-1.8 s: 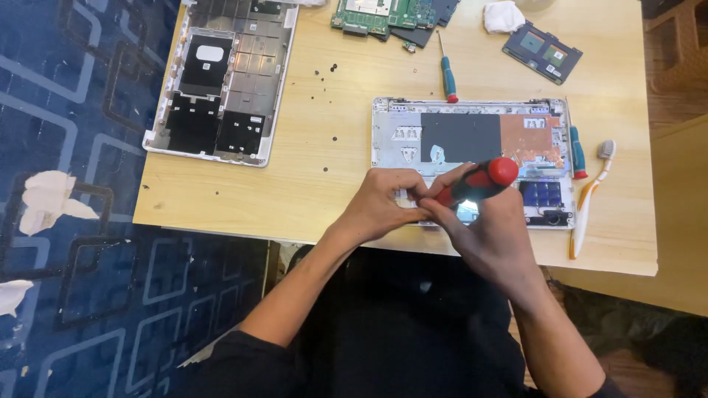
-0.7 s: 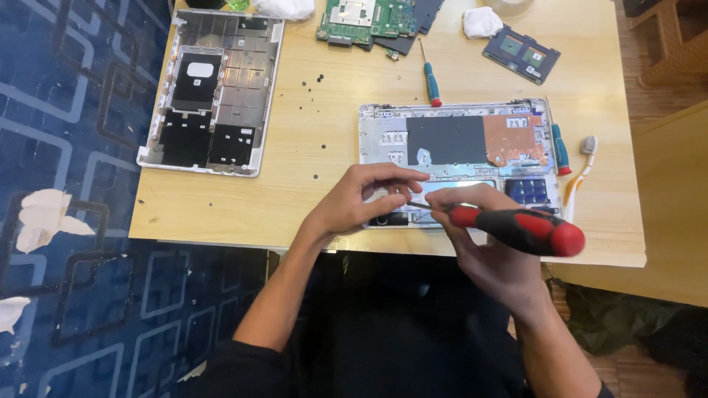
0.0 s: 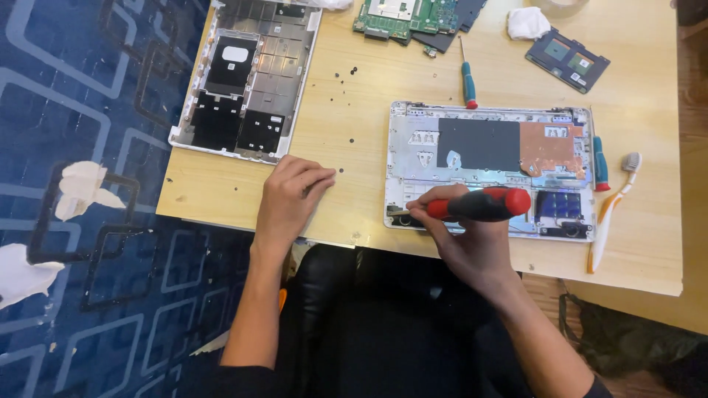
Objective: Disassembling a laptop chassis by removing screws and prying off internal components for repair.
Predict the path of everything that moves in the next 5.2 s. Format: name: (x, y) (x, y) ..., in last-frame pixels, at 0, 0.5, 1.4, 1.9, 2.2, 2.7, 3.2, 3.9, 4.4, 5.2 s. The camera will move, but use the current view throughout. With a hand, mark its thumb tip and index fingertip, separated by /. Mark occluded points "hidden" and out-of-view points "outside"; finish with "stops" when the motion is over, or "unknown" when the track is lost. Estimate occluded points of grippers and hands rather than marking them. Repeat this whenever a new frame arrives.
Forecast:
large red and black screwdriver: (470, 205) (420, 187) (372, 231) (422, 232) (423, 205) (458, 171) (638, 201) (642, 225) (580, 227) (489, 243)
black speaker pair with wire: (407, 221) (407, 221) (407, 221) (407, 221) (407, 221) (407, 221) (407, 221) (414, 225) (408, 221) (457, 247)
tiny black screw: hidden hidden hidden hidden hidden hidden (354, 188) (337, 189) stops
left hand: (334, 179)/(336, 171) (393, 209)/(400, 209) (397, 217)/(386, 209) (408, 217)/(384, 219) (408, 222)/(403, 201) (381, 195)/(387, 182) (356, 201)/(353, 184) (422, 230)/(428, 221) (436, 222)/(436, 212) (447, 242)/(465, 225)
right hand: (410, 209)/(417, 202) (396, 209)/(394, 196) (390, 225)/(381, 214) (390, 219)/(387, 211) (396, 212)/(398, 212) (407, 200)/(407, 182) (531, 188)/(556, 176) (626, 236)/(629, 232) (576, 245)/(587, 230) (470, 258)/(479, 249)

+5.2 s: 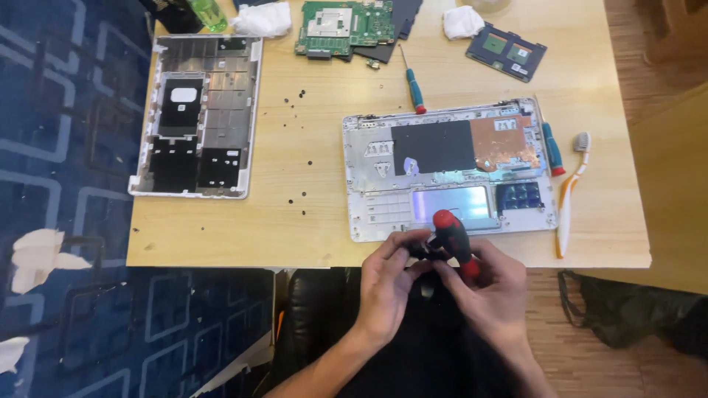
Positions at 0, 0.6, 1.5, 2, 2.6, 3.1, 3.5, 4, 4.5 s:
large red and black screwdriver: (456, 243) (644, 206) (602, 177) (597, 184) stops
black speaker pair with wire: (426, 251) (259, 219) (268, 211) stops
orange and white toothbrush: (568, 193) (568, 193) (568, 193) (585, 155) (573, 248) (615, 251) (608, 266) (623, 281) (591, 256)
small teal screwdriver: (414, 86) (414, 86) (414, 86) (414, 86) (414, 86) (414, 86) (428, 78) (428, 93) (434, 76)
left hand: (407, 252)/(425, 231) (259, 222)/(248, 199) (488, 232)/(507, 209) (496, 226)/(503, 203) (494, 224)/(506, 205) (500, 168)/(507, 154) (436, 105)/(434, 95) (386, 92)/(401, 88) (414, 139)/(392, 114)
right hand: (437, 262)/(444, 252) (641, 226)/(617, 247) (560, 204)/(579, 194) (548, 196)/(575, 183) (563, 305)/(561, 287) (585, 286)/(603, 269) (569, 281)/(583, 267) (575, 288)/(596, 275) (560, 278)/(568, 265)

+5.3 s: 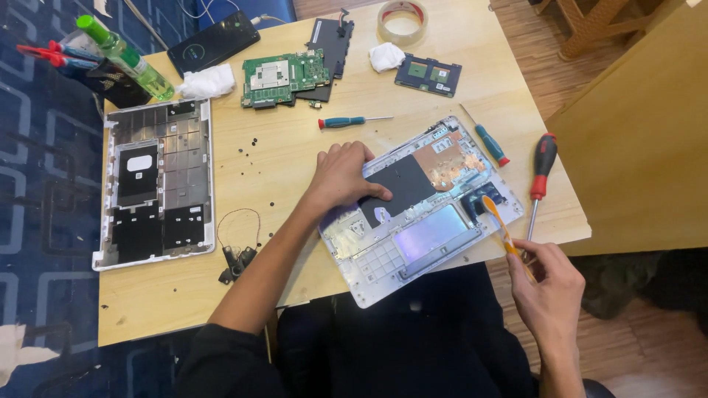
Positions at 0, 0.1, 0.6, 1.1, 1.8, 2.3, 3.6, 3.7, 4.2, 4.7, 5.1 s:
laptop top chassis with copper foil: (416, 210) (416, 211) (396, 168) (380, 148) (359, 190) (361, 179) (375, 182) (378, 183) (386, 200) (384, 179) (378, 174)
orange and white toothbrush: (507, 237) (506, 239) (510, 240) (524, 242) (541, 230) (487, 214) (513, 203) (505, 192) (506, 202) (470, 214) (466, 222)
left hand: (394, 197)/(370, 168) (394, 200)/(369, 168) (380, 154)/(380, 107) (371, 135)/(373, 87) (352, 137)/(329, 129) (345, 129)/(324, 125) (352, 135)/(337, 130) (357, 137)/(341, 131) (376, 149)/(355, 141) (353, 132)/(336, 139) (341, 126)/(326, 136)
right hand: (511, 254)/(512, 246) (510, 254)/(511, 246) (531, 249)/(526, 240) (532, 248)/(536, 239) (542, 244)/(537, 239) (500, 235)/(501, 232) (529, 224)/(528, 219) (519, 212)/(516, 210) (520, 222)/(519, 215) (487, 230)/(489, 224) (478, 249)/(477, 242)

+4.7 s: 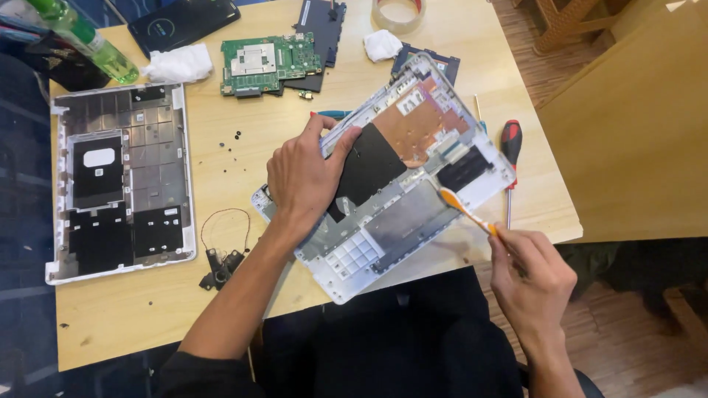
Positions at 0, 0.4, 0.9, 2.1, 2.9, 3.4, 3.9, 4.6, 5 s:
laptop top chassis with copper foil: (385, 179) (379, 174) (398, 136) (395, 133) (398, 135) (398, 142) stops
orange and white toothbrush: (476, 218) (473, 227) (464, 233) (398, 285) (399, 284) (413, 285) (405, 288) (388, 279) (377, 277)
left hand: (356, 129)/(334, 134) (343, 122)/(322, 131) (324, 116)/(315, 135) (327, 113)/(315, 123) (331, 114)/(317, 123) (333, 117)/(319, 126) (337, 121)/(321, 129) (340, 119)/(325, 126) (337, 118)/(321, 123)
right hand: (493, 234)/(495, 229) (485, 254)/(485, 248) (478, 250)/(478, 244) (422, 307)/(420, 295) (428, 303)/(425, 287) (440, 303)/(438, 297) (433, 296)/(436, 299) (419, 298)/(424, 295) (405, 308)/(405, 299)

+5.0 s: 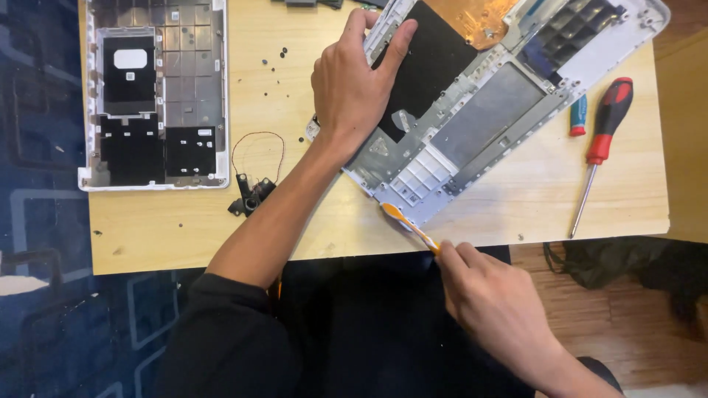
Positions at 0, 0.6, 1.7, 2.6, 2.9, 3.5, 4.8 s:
laptop top chassis with copper foil: (482, 72) (479, 76) (478, 72) (474, 79) (473, 80) (469, 76) (457, 87)
orange and white toothbrush: (418, 232) (401, 216) (471, 236) (463, 220) (464, 221) (440, 232) (454, 232)
right hand: (444, 269)/(447, 260) (435, 243)/(434, 227) (500, 264)/(498, 260) (489, 249)/(490, 236) (490, 251)/(493, 235) (472, 258)/(469, 241) (460, 255)/(458, 243)

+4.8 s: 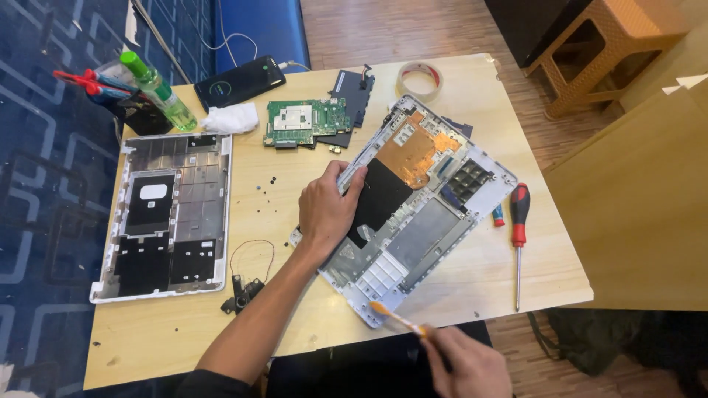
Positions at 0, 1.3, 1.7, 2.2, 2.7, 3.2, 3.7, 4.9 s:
laptop top chassis with copper foil: (404, 207) (403, 208) (402, 218) (392, 231) (386, 252) (392, 253) (393, 257) (397, 238)
orange and white toothbrush: (403, 321) (520, 189) (523, 192) (527, 230) (548, 221) (529, 197) stops
small teal screwdriver: (498, 216) (498, 216) (498, 216) (498, 216) (498, 216) (494, 191) (492, 227) hidden
left hand: (364, 168)/(353, 178) (369, 169)/(356, 177) (371, 174)/(358, 180) (376, 179)/(358, 185) (385, 199)/(370, 195) (390, 203)/(377, 193) (393, 219)/(389, 193) (391, 202)/(386, 184)
right hand: (424, 341)/(422, 330) (525, 214)/(526, 212) (535, 215)/(540, 217) (524, 244)/(534, 254) (541, 244)/(546, 228) (493, 207)/(491, 197) (503, 243)/(491, 215) (359, 339)/(347, 311)

